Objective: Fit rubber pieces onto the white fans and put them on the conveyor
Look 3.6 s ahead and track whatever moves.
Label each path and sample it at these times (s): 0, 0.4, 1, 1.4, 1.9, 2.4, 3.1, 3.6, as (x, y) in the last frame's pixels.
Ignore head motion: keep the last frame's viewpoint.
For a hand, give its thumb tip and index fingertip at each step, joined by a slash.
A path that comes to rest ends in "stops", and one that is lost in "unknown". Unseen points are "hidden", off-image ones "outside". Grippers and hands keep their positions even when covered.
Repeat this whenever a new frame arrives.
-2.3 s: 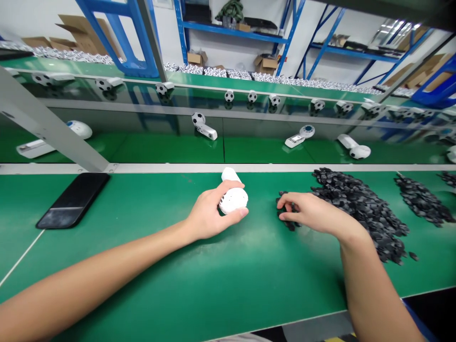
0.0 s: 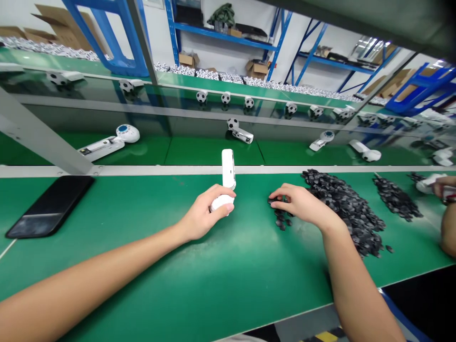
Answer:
white handheld fan: (227, 184) (216, 179) (213, 178) (227, 187) (235, 187) (236, 137) (255, 141) (255, 141)
white handheld fan with blue center: (114, 142) (114, 142) (114, 142) (114, 142) (114, 142) (114, 142) (200, 141) (231, 145)
small black rubber piece: (271, 200) (257, 200) (250, 197) (236, 208) hidden hidden hidden hidden
left hand: (234, 204)/(234, 199) (233, 204)/(231, 175) (234, 209)/(230, 183) (237, 217)/(238, 193) (237, 218)/(241, 200) (229, 159)/(224, 157) (203, 153)/(194, 144) (222, 142)/(225, 154)
right hand: (273, 202)/(271, 201) (259, 197)/(258, 201) (251, 198)/(250, 201) (235, 209)/(243, 212) (233, 210)/(239, 215) (279, 187)/(274, 187) (272, 199)/(272, 201) (264, 200)/(260, 205)

